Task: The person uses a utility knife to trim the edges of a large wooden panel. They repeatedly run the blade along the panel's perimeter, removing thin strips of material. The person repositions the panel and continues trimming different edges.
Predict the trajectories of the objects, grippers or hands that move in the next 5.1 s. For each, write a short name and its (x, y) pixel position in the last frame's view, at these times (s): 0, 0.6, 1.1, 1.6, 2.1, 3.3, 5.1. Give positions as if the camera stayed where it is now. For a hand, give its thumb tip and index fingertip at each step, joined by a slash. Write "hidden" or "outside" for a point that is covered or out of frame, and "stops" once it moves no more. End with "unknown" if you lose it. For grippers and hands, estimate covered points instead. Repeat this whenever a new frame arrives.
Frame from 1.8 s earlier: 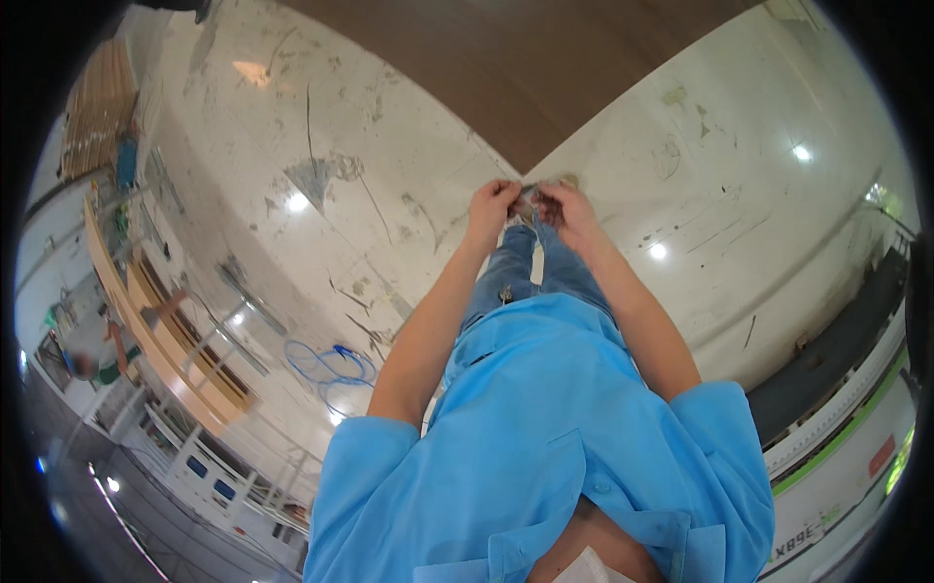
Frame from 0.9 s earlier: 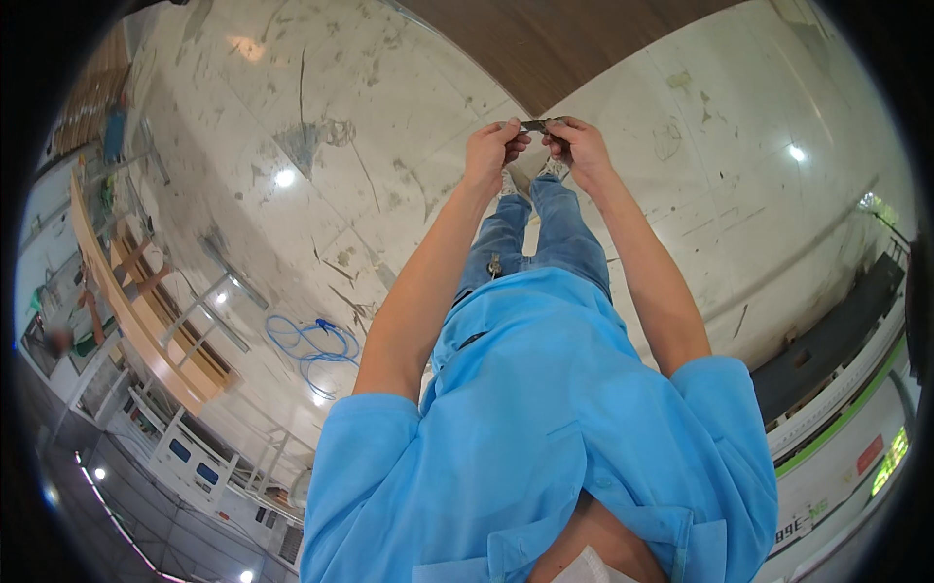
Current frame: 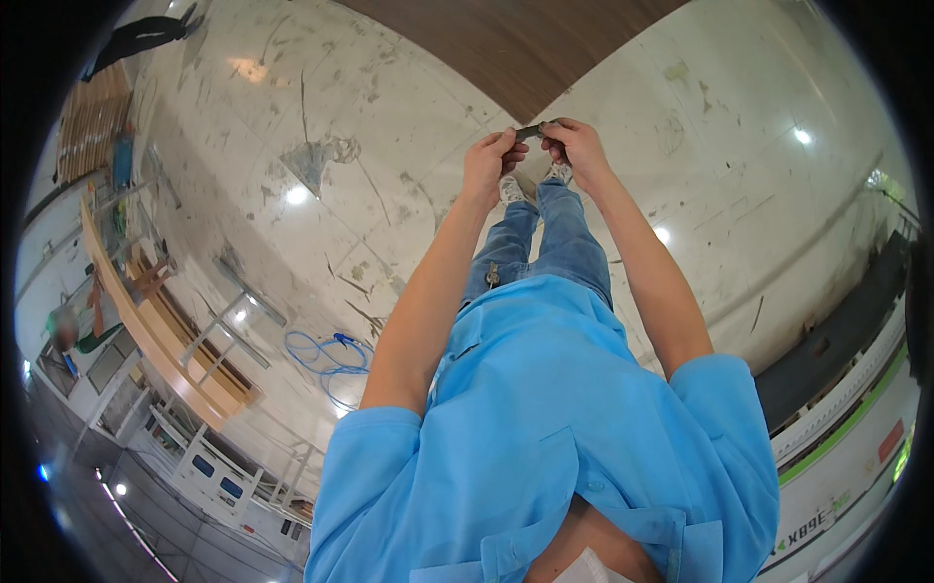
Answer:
dark metal utility knife blade: (530, 131) (532, 132) (528, 108) (524, 131) (519, 108) (753, 27) outside
left hand: (510, 128)/(520, 138) (511, 130)/(521, 138) (502, 100)/(516, 106) (507, 122)/(513, 134) (489, 93)/(499, 100) (681, 2)/outside outside
right hand: (544, 127)/(541, 135) (544, 126)/(541, 132) (554, 97)/(547, 103) (541, 132)/(538, 141) (545, 96)/(536, 102) (753, 31)/(748, 30) outside

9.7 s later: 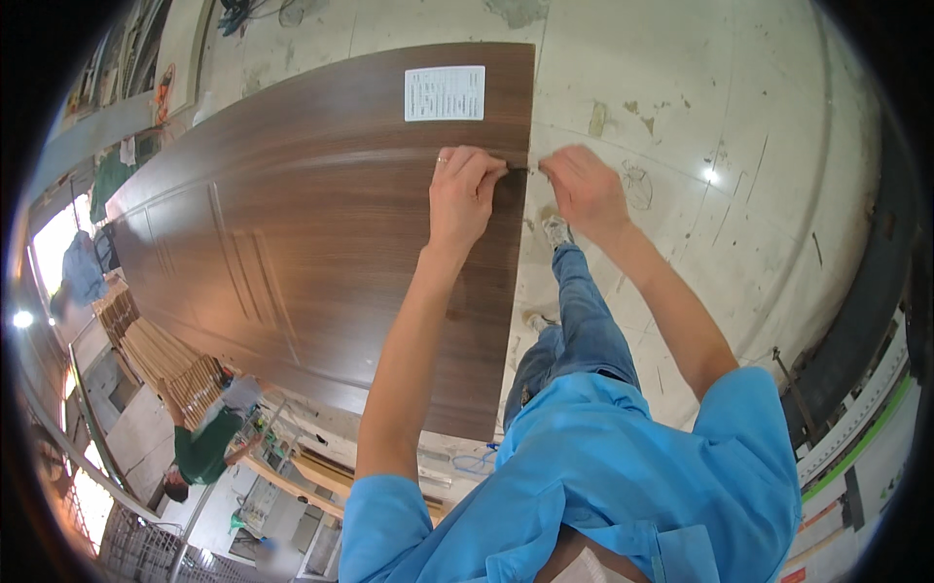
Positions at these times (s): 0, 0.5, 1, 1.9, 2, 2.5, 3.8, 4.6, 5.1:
dark metal utility knife blade: (524, 168) (520, 156) (524, 151) (512, 251) (512, 270) (502, 349) (520, 143) (510, 283) (506, 352)
left hand: (498, 165)/(499, 161) (495, 169)/(495, 166) (500, 161)/(499, 160) (494, 258)/(494, 257) (493, 275)/(493, 274) (486, 352)/(486, 354) (501, 147)/(500, 145) (492, 286)/(491, 286) (489, 350)/(489, 349)
right hand: (549, 164)/(544, 156) (551, 169)/(543, 160) (553, 162)/(544, 154) (543, 254)/(530, 247) (540, 271)/(528, 265) (525, 349)/(514, 348) (541, 145)/(541, 143) (535, 287)/(528, 285) (528, 346)/(521, 343)

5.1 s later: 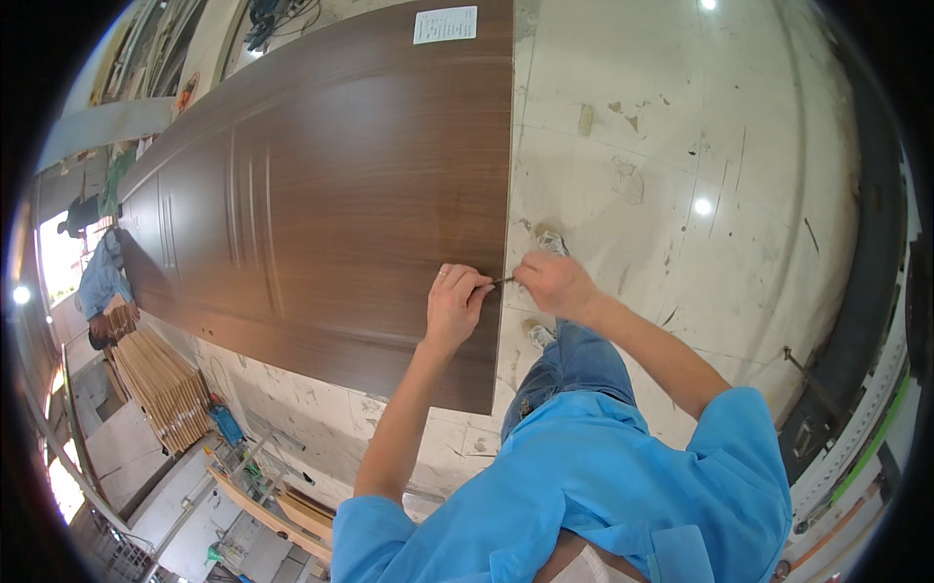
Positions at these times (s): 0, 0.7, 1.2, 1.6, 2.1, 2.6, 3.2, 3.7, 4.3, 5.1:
dark metal utility knife blade: (505, 280) (509, 134) (512, 95) (510, 90) (507, 122) (509, 94) (507, 101) (504, 191) (507, 189) (497, 334)
left hand: (486, 279)/(485, 275) (491, 139)/(491, 134) (493, 104)/(490, 103) (494, 95)/(492, 92) (487, 126)/(486, 124) (490, 105)/(489, 103) (487, 110)/(486, 109) (485, 192)/(485, 189) (489, 196)/(488, 191) (485, 339)/(483, 337)
right hand: (529, 273)/(521, 269) (534, 138)/(528, 130) (534, 103)/(528, 97) (534, 97)/(529, 90) (533, 129)/(524, 120) (535, 103)/(527, 94) (534, 111)/(525, 105) (531, 190)/(524, 184) (532, 196)/(524, 188) (521, 339)/(514, 337)

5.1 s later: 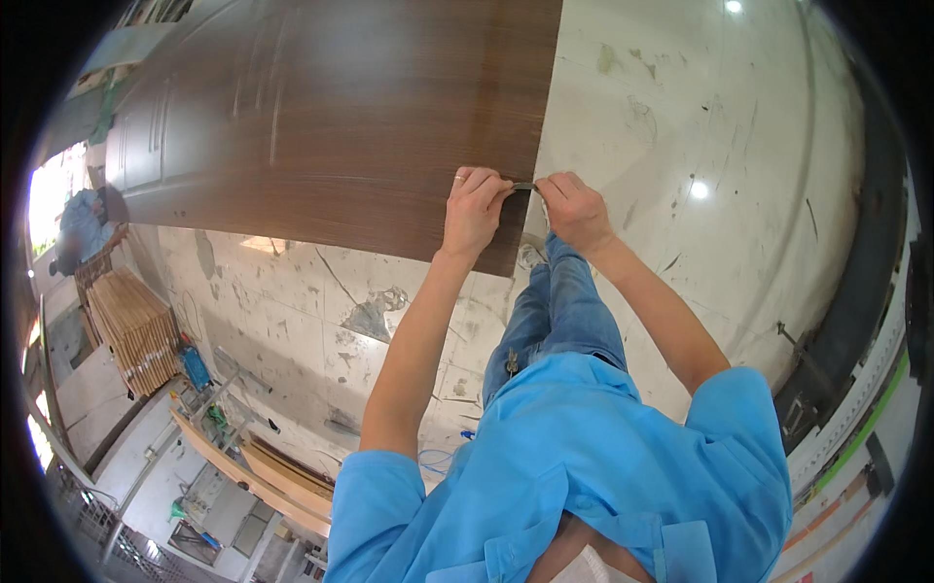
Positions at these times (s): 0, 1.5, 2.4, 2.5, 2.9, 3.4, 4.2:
dark metal utility knife blade: (524, 185) (523, 197) (550, 237) (555, 234) (563, 222) (578, 220) (566, 181)
left hand: (509, 190)/(507, 185) (508, 195)/(503, 192) (507, 227)/(505, 213) (467, 201)/(465, 193) (398, 156)/(376, 148) stops
right hand: (550, 195)/(543, 190) (543, 194)/(541, 191) (551, 247)/(545, 235) (555, 241)/(545, 236) (565, 233)/(551, 227) (577, 221)/(567, 217) (556, 186)/(552, 185)

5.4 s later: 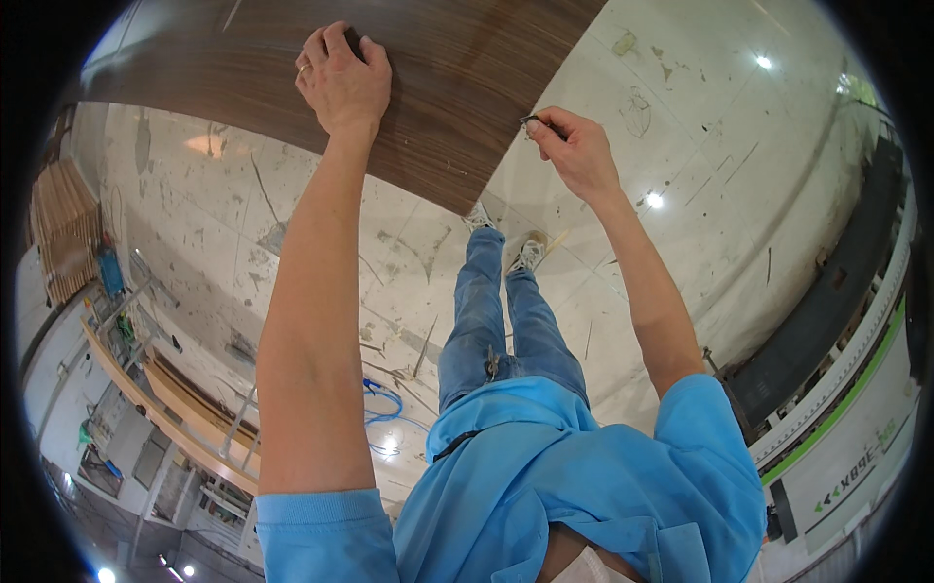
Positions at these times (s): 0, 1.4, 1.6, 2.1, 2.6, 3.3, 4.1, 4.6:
right hand: (533, 121)/(531, 126) (538, 116)/(539, 122) (529, 129)/(531, 133) (531, 125)/(534, 129) (538, 118)/(541, 123) (544, 131)/(537, 122) stops

